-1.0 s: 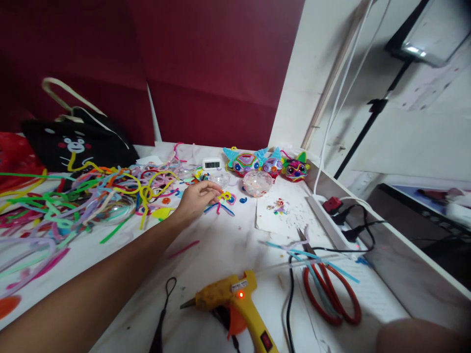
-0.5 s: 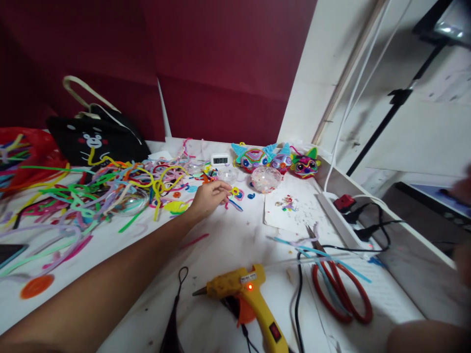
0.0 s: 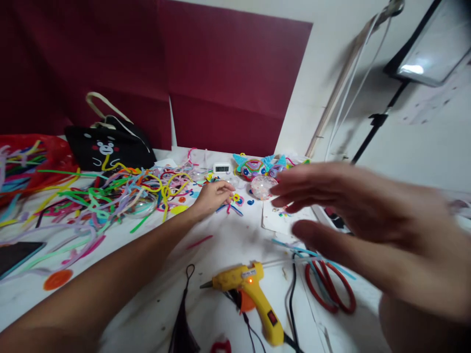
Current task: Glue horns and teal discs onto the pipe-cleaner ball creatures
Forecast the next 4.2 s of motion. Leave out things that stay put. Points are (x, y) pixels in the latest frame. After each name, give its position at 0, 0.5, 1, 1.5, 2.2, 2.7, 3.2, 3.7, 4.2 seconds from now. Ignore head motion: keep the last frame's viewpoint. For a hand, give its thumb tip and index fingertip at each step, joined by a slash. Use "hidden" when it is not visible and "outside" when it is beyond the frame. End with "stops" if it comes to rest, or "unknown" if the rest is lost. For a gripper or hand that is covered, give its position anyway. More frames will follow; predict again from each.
clear confetti-speckled plastic ball: (263, 187) (263, 187) (263, 187) (263, 187) (264, 187) (230, 219) (201, 228) stops
yellow hot glue gun: (243, 281) (241, 281) (245, 268) (242, 257) (247, 257) stops
left hand: (232, 195)/(234, 193) (199, 222)/(205, 222) (193, 224)/(199, 225) (218, 188)/(224, 187) (258, 193)/(256, 196) (222, 212)/(218, 221) (186, 215)/(192, 217) (187, 221)/(190, 217) (188, 220)/(193, 213)

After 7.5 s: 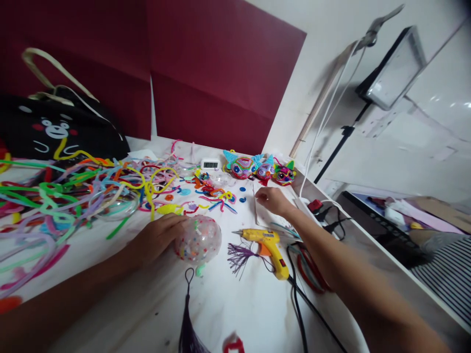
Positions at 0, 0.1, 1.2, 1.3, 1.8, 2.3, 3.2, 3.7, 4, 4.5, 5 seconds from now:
dark purple tassel: (188, 329) (188, 329) (188, 329) (188, 329) (188, 329) (188, 329) outside (217, 234) (258, 203) hidden hidden
left hand: (187, 222)/(191, 221) (187, 222)/(191, 221) (175, 218)/(181, 215) (171, 217)/(178, 214) (171, 217)/(179, 210) (171, 215)/(174, 218) (176, 221)/(181, 221) (178, 221)/(184, 222) (181, 223)/(187, 221) (180, 223)/(187, 222) (181, 227)/(188, 227)
right hand: (255, 199)/(256, 196) (246, 202)/(247, 197) (200, 210)/(201, 203) (201, 209)/(202, 202) (221, 200)/(216, 203) (221, 251)/(217, 254) (166, 333)/(171, 332) (228, 242)/(230, 231) (260, 193)/(260, 190) (244, 163)/(245, 157) (240, 167)/(241, 161)

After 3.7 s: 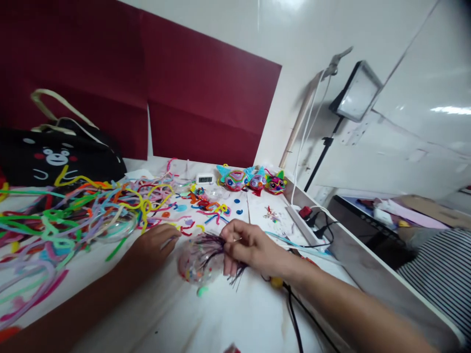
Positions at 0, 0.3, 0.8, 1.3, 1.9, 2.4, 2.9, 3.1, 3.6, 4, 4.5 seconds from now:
dark purple tassel: (213, 247) (252, 214) hidden hidden hidden hidden hidden hidden hidden hidden (242, 307)
pipe-cleaner ball creature with long light-blue horns: (234, 179) (234, 179) (233, 179) (233, 181) (234, 182) (239, 166) (231, 159) (222, 171) (200, 197) (193, 198) (192, 204)
left hand: (177, 238)/(182, 238) (179, 239)/(185, 237) (179, 240)/(185, 238) (180, 243)/(186, 242) (181, 244)/(188, 244) (179, 242)/(187, 237) (188, 217)/(184, 199) (200, 207)/(189, 187) (198, 209)/(188, 198) (184, 208)/(180, 193) unknown
right hand: (223, 253)/(225, 243) (253, 205)/(252, 202) (237, 177)/(238, 171) (234, 180)/(234, 174) (234, 182)/(234, 176) (238, 171)/(239, 155) (230, 175)/(231, 138) (221, 191)/(222, 148) (206, 222)/(203, 178) (205, 218)/(210, 176) (234, 299)/(224, 297)

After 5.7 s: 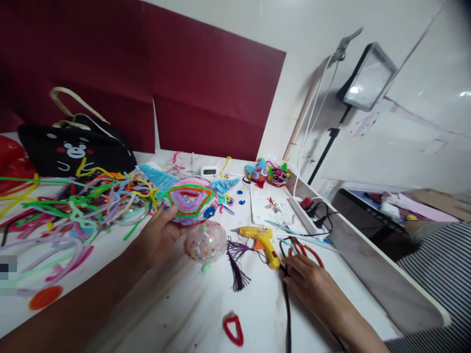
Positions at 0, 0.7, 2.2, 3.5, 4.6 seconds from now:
yellow hot glue gun: (260, 236) (260, 236) (268, 224) (268, 210) (242, 181)
pipe-cleaner ball creature with long light-blue horns: (191, 200) (189, 198) (191, 204) (172, 198) (173, 203)
left hand: (180, 204)/(189, 192) (177, 201)/(188, 189) (178, 206)/(185, 190) (146, 191)/(168, 186) (150, 193)/(174, 191)
right hand: (290, 278)/(279, 263) (284, 269)/(277, 260) (275, 237)/(277, 226) (279, 231)/(276, 220) (220, 201)/(227, 194)

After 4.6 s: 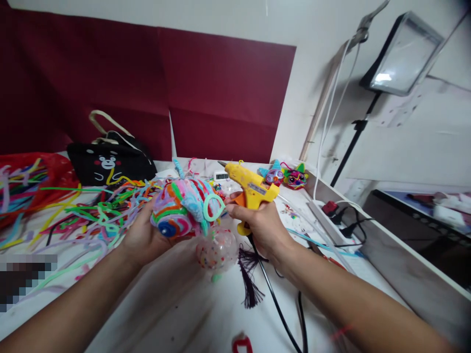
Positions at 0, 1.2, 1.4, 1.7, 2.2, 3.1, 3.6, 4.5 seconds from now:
yellow hot glue gun: (250, 184) (273, 237) (271, 245) (265, 252) (265, 255) (265, 255) (264, 255) (262, 258)
mint-green pipe-cleaner loop: (213, 207) hidden hidden (258, 229) stops
left hand: (163, 198)/(185, 196) (159, 198)/(182, 198) (162, 200)/(183, 200) (161, 202)/(185, 205) (165, 200)/(186, 210) stops
right hand: (226, 206)/(234, 199) (252, 255)/(259, 249) (252, 259)/(251, 252) (247, 269)/(248, 257) (246, 275)/(252, 268) (248, 274)/(258, 268) (248, 275)/(257, 268) (246, 277)/(252, 269)

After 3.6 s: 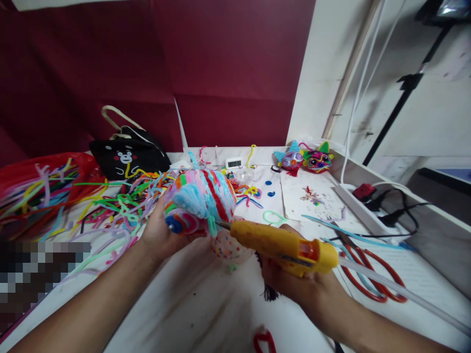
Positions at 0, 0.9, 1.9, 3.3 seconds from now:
left hand: (174, 191)/(198, 198) (176, 193)/(198, 201) (178, 194)/(201, 190) (176, 196)/(201, 188)

